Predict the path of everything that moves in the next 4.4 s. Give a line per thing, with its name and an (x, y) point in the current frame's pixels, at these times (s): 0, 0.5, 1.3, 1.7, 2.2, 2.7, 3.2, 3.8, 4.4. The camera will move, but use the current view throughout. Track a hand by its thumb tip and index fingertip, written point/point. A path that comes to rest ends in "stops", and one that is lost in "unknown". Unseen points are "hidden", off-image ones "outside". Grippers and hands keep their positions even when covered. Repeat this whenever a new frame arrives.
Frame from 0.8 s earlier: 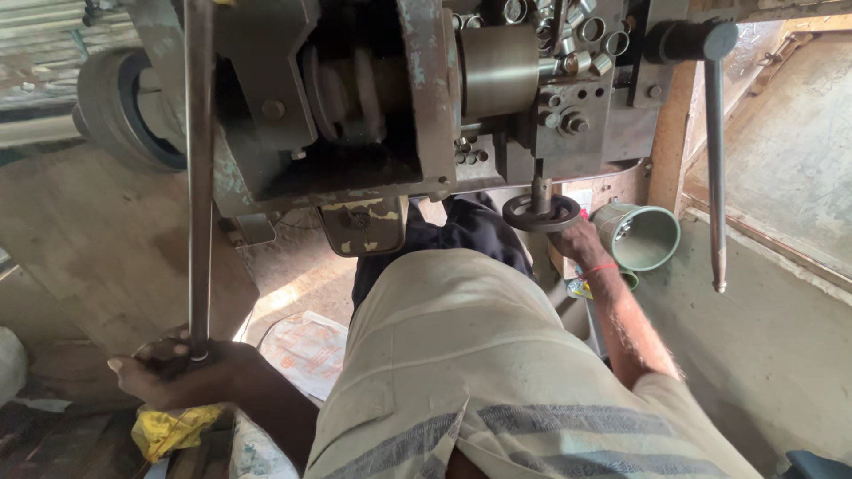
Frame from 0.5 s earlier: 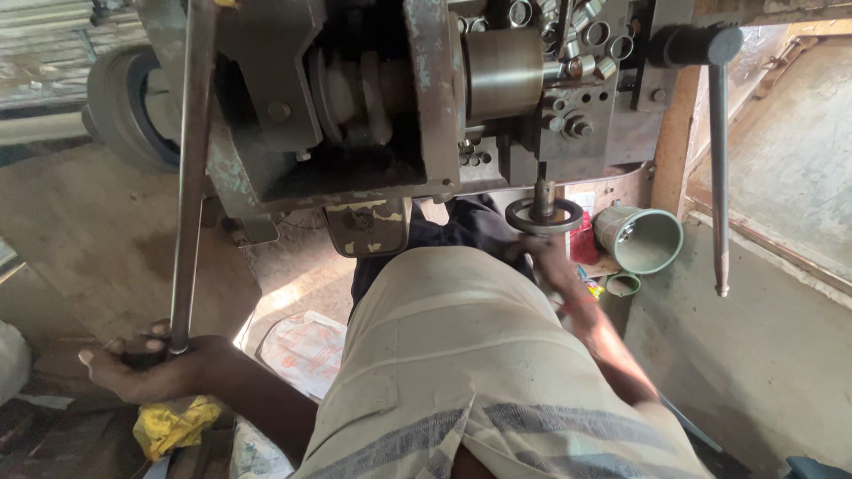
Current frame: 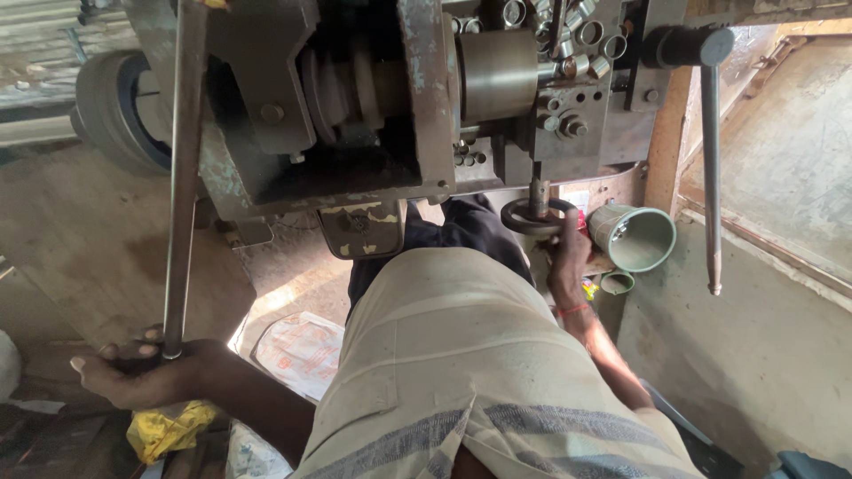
long steel lever: (182, 180) (183, 181) (196, 177) (192, 182) (182, 179) (183, 179) (184, 179) (188, 182) (202, 181)
left hand: (79, 372)/(108, 353) (82, 379)/(118, 356) (154, 342)/(109, 349) (81, 369)/(118, 354) (78, 376)/(111, 352) (77, 377)/(117, 359) (83, 374)/(110, 348) (82, 380)/(119, 358) (167, 350)/(125, 355)
right hand: (567, 213)/(544, 216) (594, 201)/(557, 217) (518, 224)/(511, 215) (524, 238)/(518, 233) (568, 218)/(545, 219) (601, 199)/(566, 215) (542, 219)/(536, 212) (527, 223)/(520, 212) (507, 223)/(506, 223)

